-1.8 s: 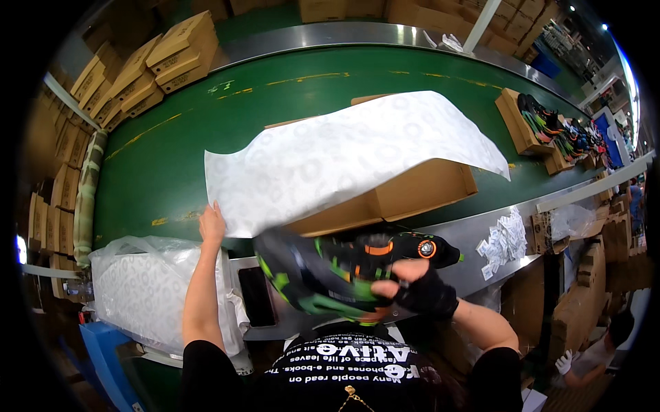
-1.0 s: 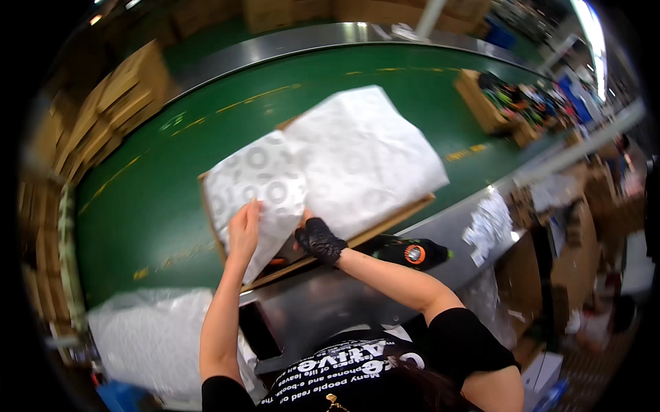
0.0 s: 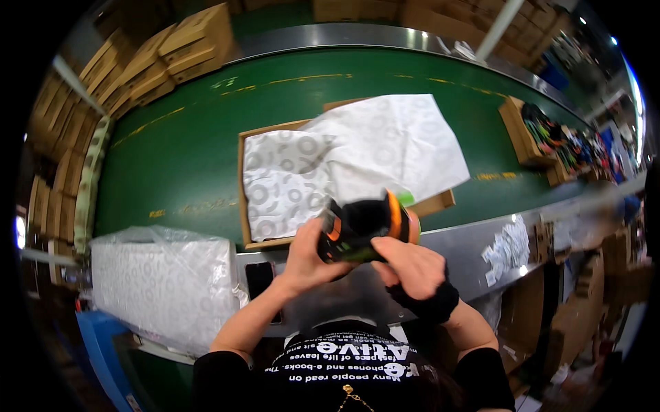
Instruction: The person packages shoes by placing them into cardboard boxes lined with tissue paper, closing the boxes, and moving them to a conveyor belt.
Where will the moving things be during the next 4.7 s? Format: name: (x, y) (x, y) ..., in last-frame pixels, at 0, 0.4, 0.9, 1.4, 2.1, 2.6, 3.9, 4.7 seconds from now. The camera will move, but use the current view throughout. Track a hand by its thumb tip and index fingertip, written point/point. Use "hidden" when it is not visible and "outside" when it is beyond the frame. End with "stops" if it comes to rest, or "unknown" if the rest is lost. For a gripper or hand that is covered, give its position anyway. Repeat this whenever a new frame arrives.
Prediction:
brown cardboard shoebox: (309, 183) (336, 173) (305, 182) (331, 182) (332, 182) (343, 175) (174, 400) hidden
black and green sneaker: (366, 229) (305, 174) hidden hidden hidden hidden hidden hidden
left hand: (349, 255)/(335, 223) (306, 170)/(313, 177) (249, 191)/(259, 192) (278, 187)/(287, 194) (280, 195)/(286, 196) (267, 158)/(299, 169) (160, 386)/(175, 371) (369, 240)/(379, 246)
right hand: (382, 264)/(386, 246) (372, 234)/(370, 230) (351, 223)/(336, 202) (370, 241)/(359, 219) (362, 234)/(372, 213) (400, 167)/(416, 154) (325, 212)/(327, 197) (508, 147)/(507, 155)

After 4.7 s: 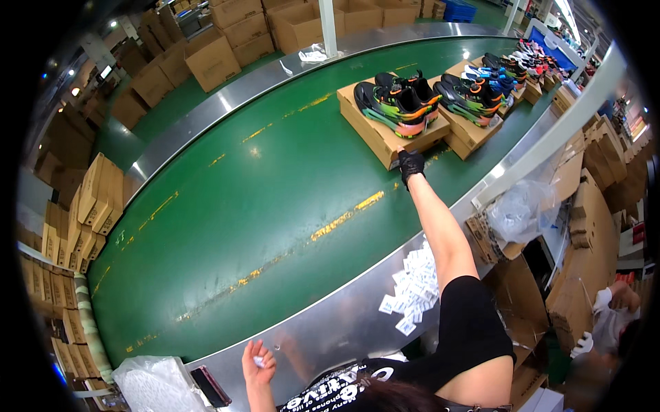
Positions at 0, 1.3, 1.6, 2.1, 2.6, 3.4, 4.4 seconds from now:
brown cardboard shoebox: (392, 126) (291, 224) (291, 224) (291, 254) (273, 278) (265, 269) (154, 323)
black and green sneaker: (389, 109) (273, 297) (233, 361) (245, 386) stops
black and green sneaker: (409, 93) (298, 291) (253, 353) (270, 365) stops
small white desiccant packet: (259, 362) hidden hidden hidden hidden (226, 320) (251, 301)
left hand: (248, 343)/(257, 346) (243, 313)/(224, 282) (245, 380)/(219, 367) (238, 390)/(222, 378) (270, 287)/(251, 272) (243, 305)/(224, 290) (198, 390)/(191, 387)
right hand: (390, 146)/(396, 154) (313, 268)/(304, 247) (288, 357)/(262, 343) (330, 266)/(314, 248) (292, 239)/(284, 204) (334, 242)/(339, 226) (274, 345)/(276, 335)

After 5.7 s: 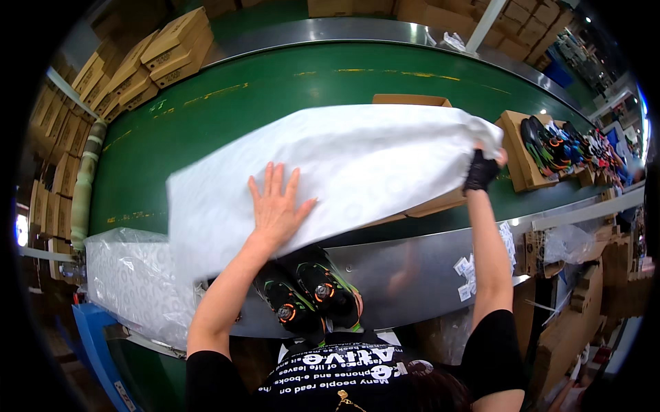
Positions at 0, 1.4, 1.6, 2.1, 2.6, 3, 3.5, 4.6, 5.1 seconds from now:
brown cardboard shoebox: (412, 206) (412, 206) (412, 206) (412, 206) (412, 206) (412, 206) (412, 206) (291, 184) (253, 212)
black and green sneaker: (289, 302) (329, 177) (319, 167) (295, 224) hidden hidden hidden hidden hidden
black and green sneaker: (328, 286) (328, 286) (328, 286) (328, 286) (343, 282) (326, 286) (276, 168) hidden hidden
white patterned tissue paper sheet: (325, 175) (364, 166) (374, 160) (350, 162) (338, 173) (338, 173) (338, 173) hidden hidden
left hand: (308, 200)/(294, 171) (232, 207)/(233, 207) (266, 209)/(262, 204) (311, 191)/(303, 172) (342, 286)/(341, 246) (309, 294)/(313, 259) (277, 178)/(275, 173) (236, 202)/(243, 202) (205, 204)/(230, 200)
right hand: (476, 142)/(496, 148) (347, 210)/(345, 209) (315, 189)/(323, 192) (372, 200)/(381, 184) (391, 276)/(387, 276) (360, 276)/(358, 281) (359, 252)/(356, 248) (319, 227)/(304, 213) (346, 201)/(335, 170)

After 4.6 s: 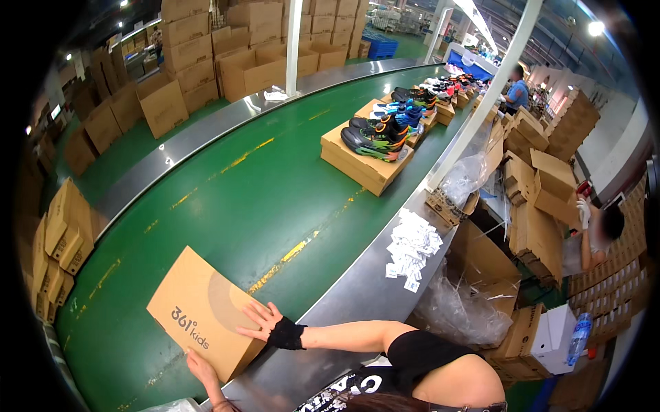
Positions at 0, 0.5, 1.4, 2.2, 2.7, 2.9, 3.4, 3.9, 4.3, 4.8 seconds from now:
brown cardboard shoebox: (209, 314) (178, 378) hidden hidden hidden hidden hidden hidden hidden hidden
brown cardboard shoebox: (363, 160) (363, 160) (363, 160) (363, 160) (370, 162) (364, 170) (334, 214) (334, 214) (334, 214) (315, 210)
black and green sneaker: (371, 143) (371, 143) (371, 143) (371, 143) (371, 143) (371, 143) (321, 213) (312, 270) (318, 355) (321, 351)
black and green sneaker: (379, 129) (379, 129) (379, 129) (379, 129) (379, 129) (379, 129) (356, 177) (342, 242) (321, 314) (319, 314)
small white desiccant packet: hidden hidden hidden (376, 281) (341, 307) (338, 315) (322, 327) (265, 339) (280, 315) (274, 263)
left hand: (189, 348)/(195, 345) (167, 364)/(182, 351) unknown
right hand: (258, 328)/(239, 326) (251, 302)/(225, 289) (308, 350)/(296, 337) (382, 276)/(382, 275) (376, 181)/(380, 181) (364, 189)/(373, 192) (353, 224)/(349, 202) (345, 274)/(344, 255) (345, 333)/(335, 321) (345, 247)/(345, 215)

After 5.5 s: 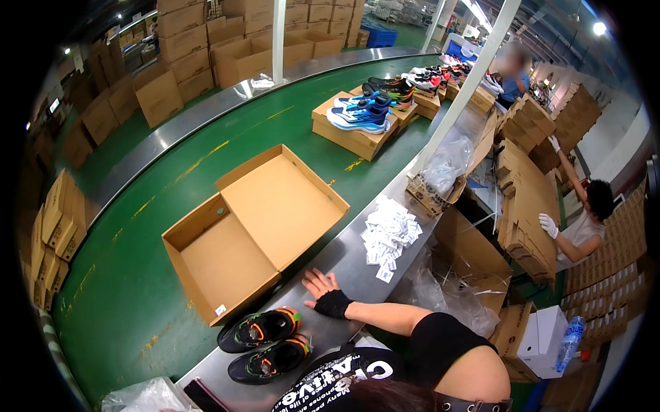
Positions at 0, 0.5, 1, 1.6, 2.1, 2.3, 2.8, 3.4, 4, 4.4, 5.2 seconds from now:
brown cardboard shoebox: (247, 235) (247, 235) (247, 235) (247, 235) (247, 235) (247, 235) (247, 235) (247, 235) (247, 235) (247, 235) (181, 298)
black and green sneaker: (269, 362) (269, 362) (269, 362) (269, 362) (264, 362) (243, 354) hidden hidden hidden hidden hidden
black and green sneaker: (259, 330) (259, 330) (259, 330) (259, 330) (259, 330) (259, 330) (259, 330) (248, 332) (182, 338) (157, 291) hidden
white patterned tissue paper sheet: hidden hidden (152, 326) (253, 229) (244, 229) (229, 245) (199, 257) (210, 261) (169, 278) stops
left hand: (158, 400)/(159, 402) outside (191, 267)/(185, 258) (171, 319)/(159, 325) (197, 307)/(202, 305) (180, 318)/(182, 320) (188, 310)/(183, 309) (215, 315)/(203, 300) (214, 354)/(184, 334) (165, 298)/(168, 297) (163, 339)/(173, 340)
right hand: (307, 303)/(305, 281) (305, 296)/(302, 278) (218, 273)/(220, 243) (358, 169)/(380, 154) (297, 360)/(296, 356) (278, 357)/(282, 348) (207, 311)/(211, 308) (286, 324)/(280, 310) (206, 334)/(190, 329) (257, 327)/(247, 316) (228, 310)/(208, 310)

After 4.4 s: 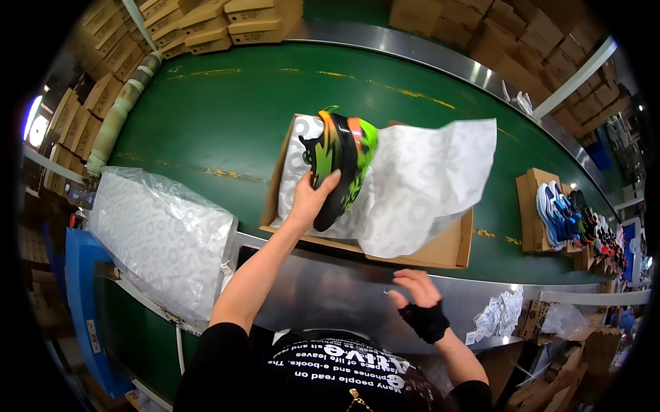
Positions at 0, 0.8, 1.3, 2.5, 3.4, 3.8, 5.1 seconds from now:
brown cardboard shoebox: (361, 196) (333, 183) (329, 177) (389, 236) (383, 245) (371, 257) (381, 271)
black and green sneaker: (338, 167) hidden hidden (352, 254) hidden hidden hidden
left hand: (337, 178)/(332, 175) (281, 198)/(285, 203) (280, 184)/(293, 191) (270, 273)/(298, 284) (278, 220)/(274, 218) (300, 194)/(291, 191) (274, 218)/(310, 224)
right hand: (395, 293)/(401, 279) (368, 241)/(354, 224) (375, 230)/(358, 210) (444, 295)/(453, 280) (424, 308)/(435, 291) (391, 313)/(381, 305) (461, 261)/(482, 225)

